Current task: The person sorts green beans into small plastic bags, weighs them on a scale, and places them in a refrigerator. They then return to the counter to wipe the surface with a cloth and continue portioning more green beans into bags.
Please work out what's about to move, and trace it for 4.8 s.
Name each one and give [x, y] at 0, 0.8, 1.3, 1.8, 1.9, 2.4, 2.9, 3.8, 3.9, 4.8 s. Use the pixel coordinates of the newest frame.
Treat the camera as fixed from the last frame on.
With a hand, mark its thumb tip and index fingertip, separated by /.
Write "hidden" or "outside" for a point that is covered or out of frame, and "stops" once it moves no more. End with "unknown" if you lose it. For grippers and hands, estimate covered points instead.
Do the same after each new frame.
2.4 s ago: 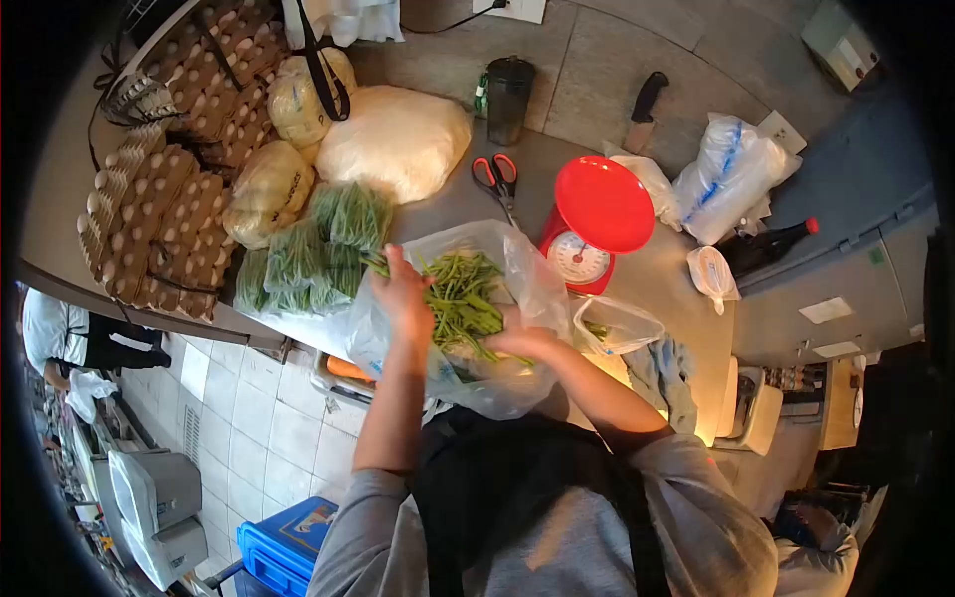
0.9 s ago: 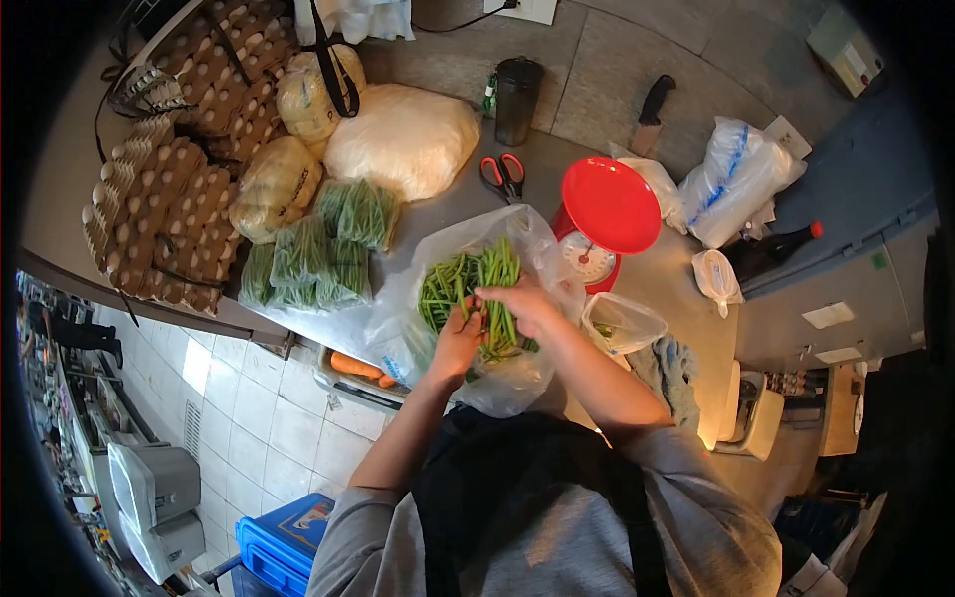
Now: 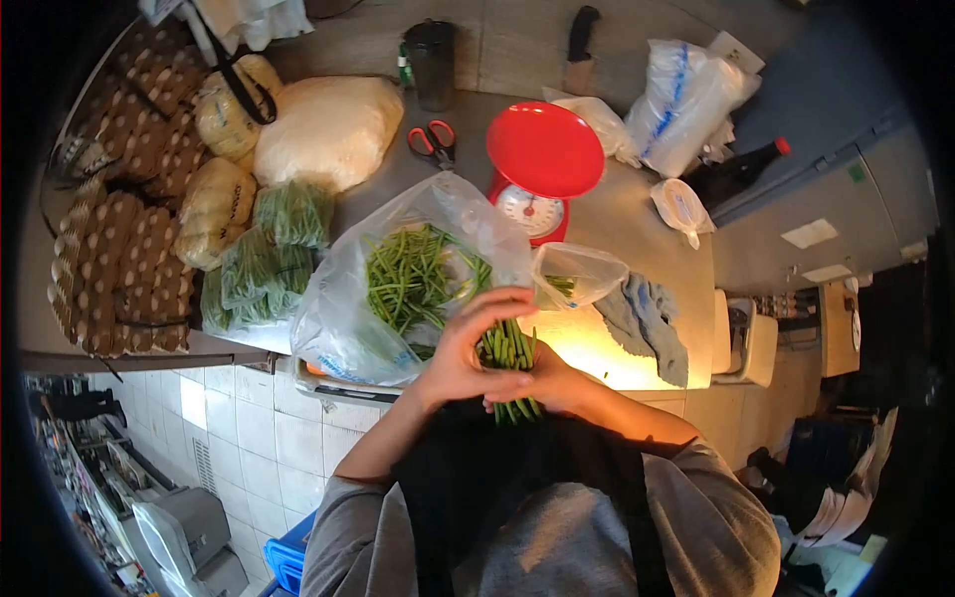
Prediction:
small clear plastic bag: [575, 278] [575, 278] [544, 291] [546, 288] [549, 288] [543, 282] [577, 274] [574, 274] [577, 268] [573, 250]
bunch of green beans: [509, 366] [569, 364] [551, 249] [542, 281] [544, 283] hidden hidden hidden hidden hidden
left hand: [526, 376]/[527, 306] [591, 362]/[591, 328] [534, 288]/[537, 269] [529, 292]/[541, 257] [527, 283]/[549, 250] [528, 269]/[540, 255] [552, 270]/[568, 247] [547, 267]/[539, 257] [547, 267]/[548, 249] [358, 350]/[343, 310]
right hand: [493, 398]/[477, 363] [548, 409]/[540, 380] [536, 264]/[545, 236] [557, 290]/[546, 272] [565, 290]/[557, 280] [550, 278]/[550, 274] [612, 292]/[616, 281] [643, 278]/[647, 271] [646, 279]/[647, 269] [412, 294]/[371, 266]

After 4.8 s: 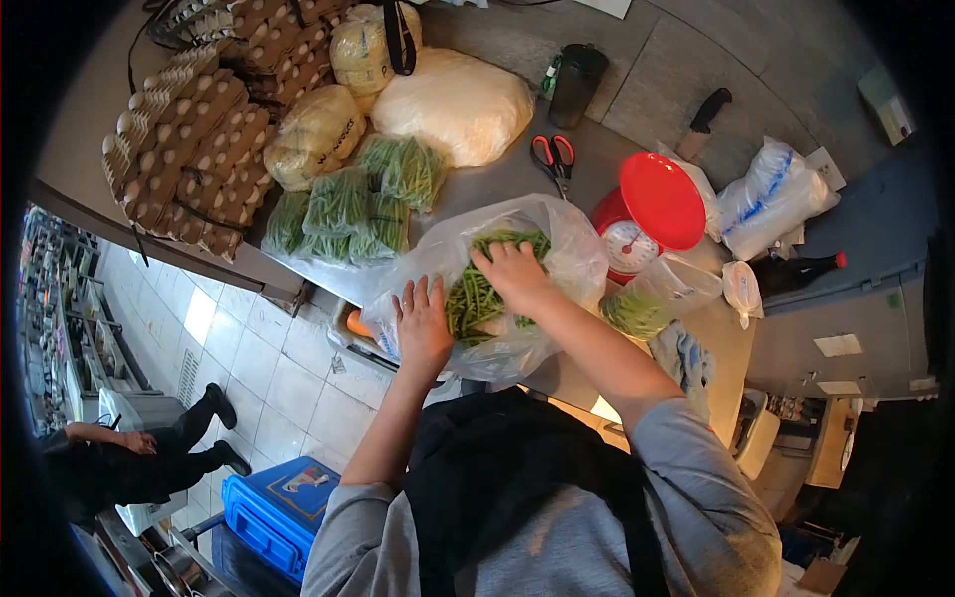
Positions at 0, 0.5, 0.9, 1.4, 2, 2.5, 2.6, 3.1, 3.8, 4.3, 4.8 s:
bunch of green beans: hidden hidden [508, 268] [526, 263] [564, 287] [538, 290] [538, 289] [550, 283] [537, 275] [554, 277] [575, 369]
left hand: [435, 321]/[436, 277] [436, 312]/[440, 271] [448, 309]/[451, 273] [522, 260]/[467, 226] [490, 218]/[482, 211] [514, 225]/[525, 231] [507, 209]/[516, 212] [535, 277]/[531, 271] [524, 292]/[517, 289] [505, 252]/[498, 247] [592, 390]/[612, 356]
right hand: [504, 286]/[477, 247] [521, 280]/[513, 265] [519, 275]/[514, 247] [510, 283]/[515, 261] [551, 287]/[551, 277] [514, 312]/[513, 282] [521, 312]/[521, 281] [542, 267]/[539, 255] [518, 270]/[525, 253] [550, 251]/[540, 250] [546, 411]/[544, 378]

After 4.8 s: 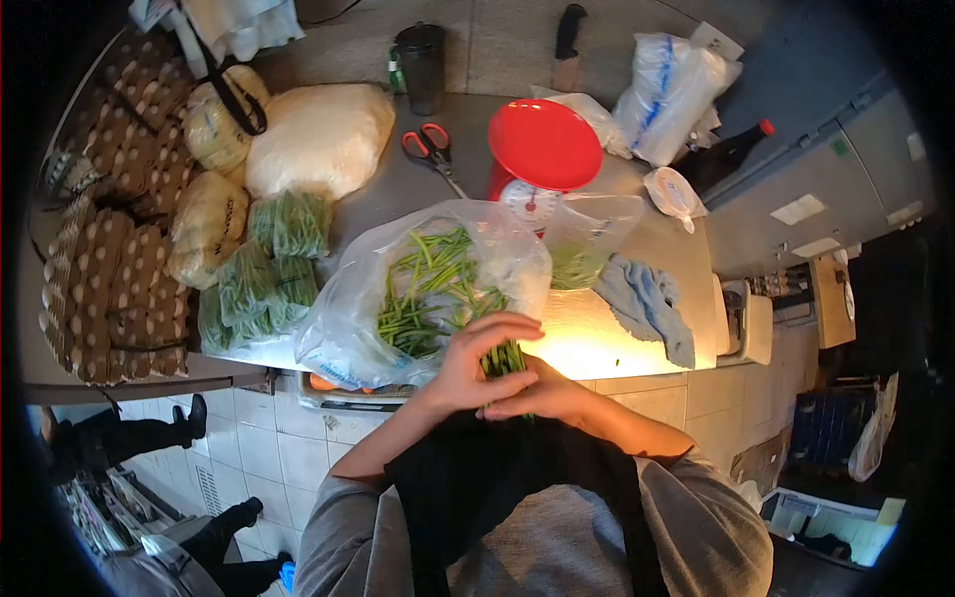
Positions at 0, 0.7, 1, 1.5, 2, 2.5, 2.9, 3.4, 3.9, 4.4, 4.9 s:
small clear plastic bag: [586, 240] [598, 243] [582, 259] [587, 270] [590, 276] [597, 270] [602, 282] [597, 214] [553, 136] [566, 136] [564, 137]
bunch of green beans: [503, 360] [646, 292] [609, 177] hidden hidden hidden hidden hidden hidden hidden hidden
left hand: [528, 375]/[535, 332] [585, 220]/[568, 212] [568, 230]/[562, 217] [570, 244]/[579, 214] [571, 232]/[576, 225] [572, 237]/[574, 234] [582, 238]/[585, 232] [497, 260]/[501, 247] [470, 292]/[473, 282] [485, 301]/[489, 292] [510, 319]/[513, 314]
right hand: [490, 413]/[479, 379] [636, 305]/[621, 288] [588, 204]/[587, 177] [599, 261]/[572, 247] [606, 259]/[587, 248] [645, 279]/[647, 267] [640, 277]/[653, 248] [631, 177]/[620, 176] [595, 120]/[587, 120] [644, 157]/[640, 159] [606, 128]/[598, 136]

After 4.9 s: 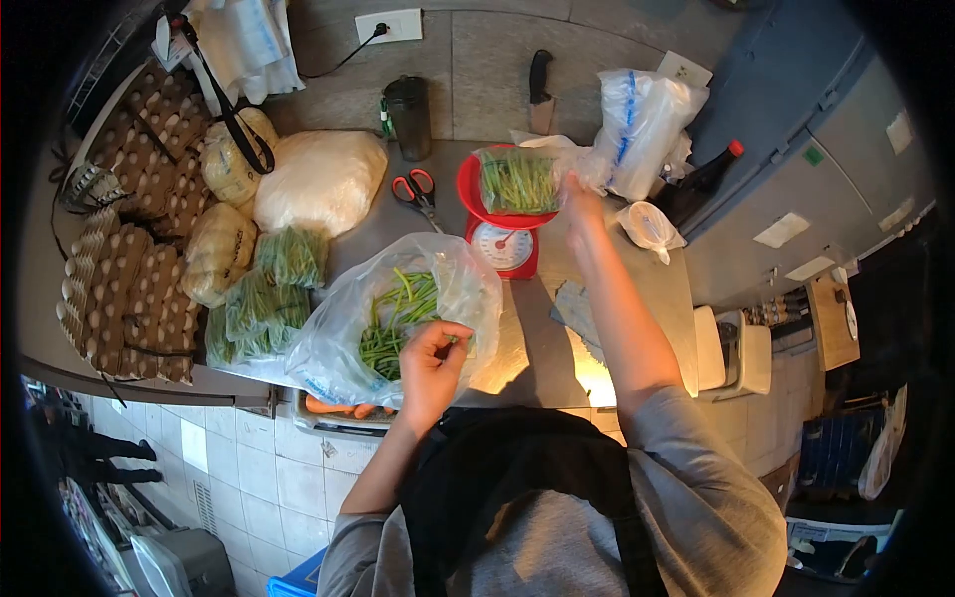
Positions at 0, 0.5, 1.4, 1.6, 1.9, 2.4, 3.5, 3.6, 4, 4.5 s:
large clear plastic bag of green beans: [395, 321] [395, 321] [395, 321] [395, 321] [395, 321] [395, 321] [383, 283] [378, 276] [388, 270] [418, 281]
small clear plastic bag: [527, 179] [561, 321] [558, 351] [564, 357] [573, 385] [260, 256] stops
blue-gray cloth: [577, 315] [577, 315] [577, 315] [577, 315] [577, 315] [580, 320] hidden hidden [593, 327] [609, 327]
left hand: [463, 343]/[465, 338] [538, 296]/[530, 275] [528, 371]/[538, 324] [543, 374]/[541, 322] [547, 404]/[562, 360] [260, 273]/[265, 265] [304, 323]/[309, 306] [297, 327]/[301, 298] [272, 328]/[277, 298] [308, 304]/[249, 284]
right hand: [563, 167]/[561, 175] [573, 273]/[565, 266] [566, 331]/[576, 328] [570, 333]/[574, 333] [557, 354]/[559, 356] [596, 318]/[607, 298] [461, 217]/[458, 208] [488, 220]/[485, 203] [504, 253]/[506, 236] [598, 335]/[611, 318]

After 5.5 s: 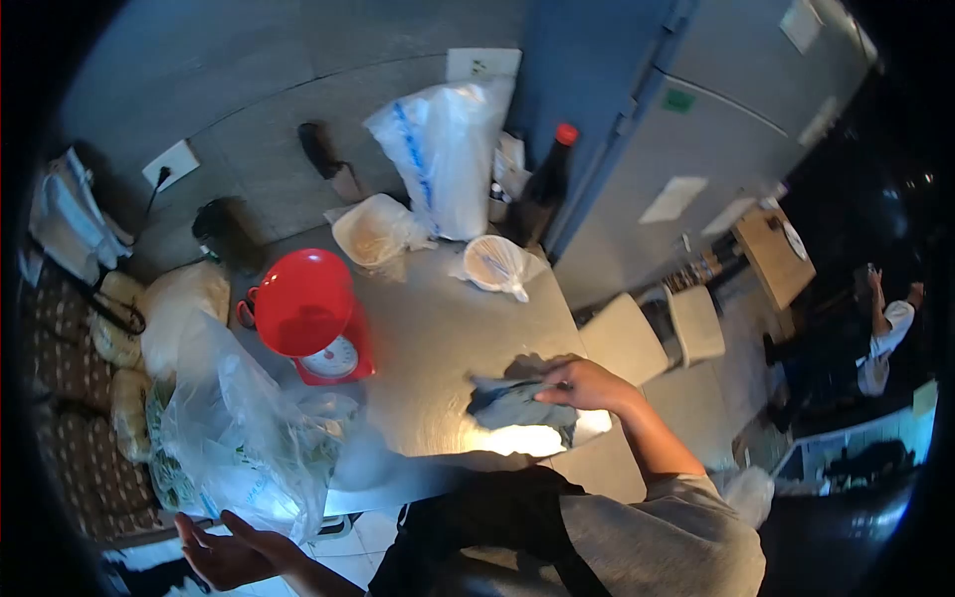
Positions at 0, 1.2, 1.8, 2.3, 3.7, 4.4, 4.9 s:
small clear plastic bag: hidden [382, 446] [339, 541] [330, 552] [367, 496] [391, 434] [377, 433]
left hand: [212, 516]/[182, 536] [364, 493]/[352, 456] [343, 520]/[354, 516] [345, 522]/[346, 505] [339, 475]/[350, 476] [377, 439]/[380, 425] [222, 491]/[189, 476]
right hand: [548, 391]/[544, 375] [487, 412]/[483, 403] [362, 516]/[354, 495] [345, 509]/[370, 520] [404, 452]/[402, 451] [405, 452]/[410, 441] [238, 514]/[216, 507]

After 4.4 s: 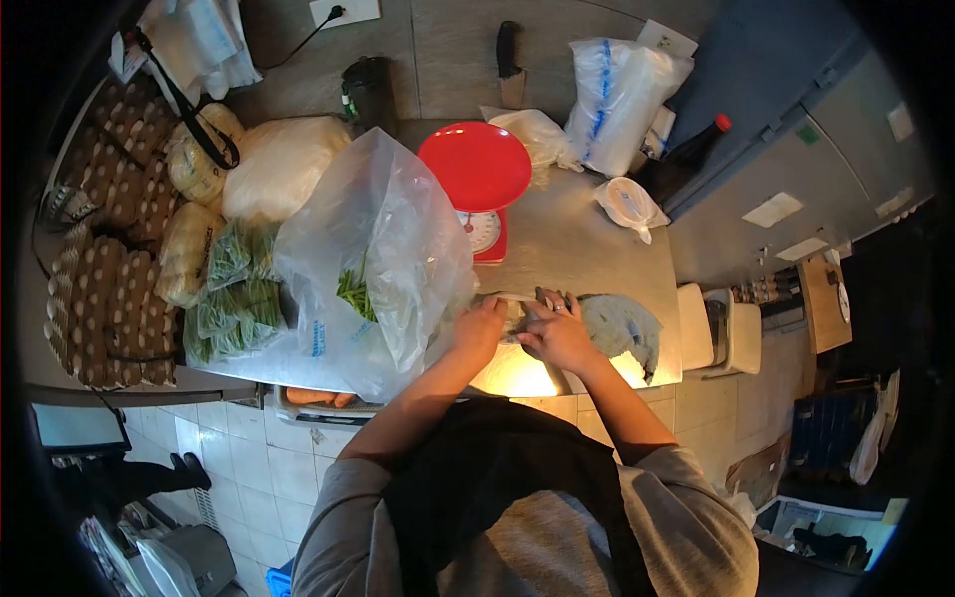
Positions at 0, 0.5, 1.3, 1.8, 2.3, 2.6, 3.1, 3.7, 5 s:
large clear plastic bag of green beans: [373, 269] [373, 269] [322, 309] [311, 315] [298, 321] [295, 326] [265, 314] stops
small clear plastic bag: [515, 318] [512, 310] [506, 294] stops
bunch of green beans: hidden hidden hidden [364, 313] [369, 330] [401, 326] [392, 280] [398, 298] [397, 275]
left hand: [495, 321]/[501, 308] [330, 326]/[304, 293] [301, 419]/[268, 370] [309, 412]/[274, 363] [312, 428]/[277, 380] [304, 424]/[264, 381] [386, 309]/[337, 299] [305, 260]/[312, 265] [362, 314]/[371, 310]
right hand: [523, 339]/[528, 331] [395, 337]/[372, 320] [397, 329]/[342, 289] [364, 340]/[367, 280] [379, 334]/[370, 304] [387, 319]/[379, 298] [383, 298]/[377, 269] [385, 310]/[389, 292] [367, 258]/[373, 257]

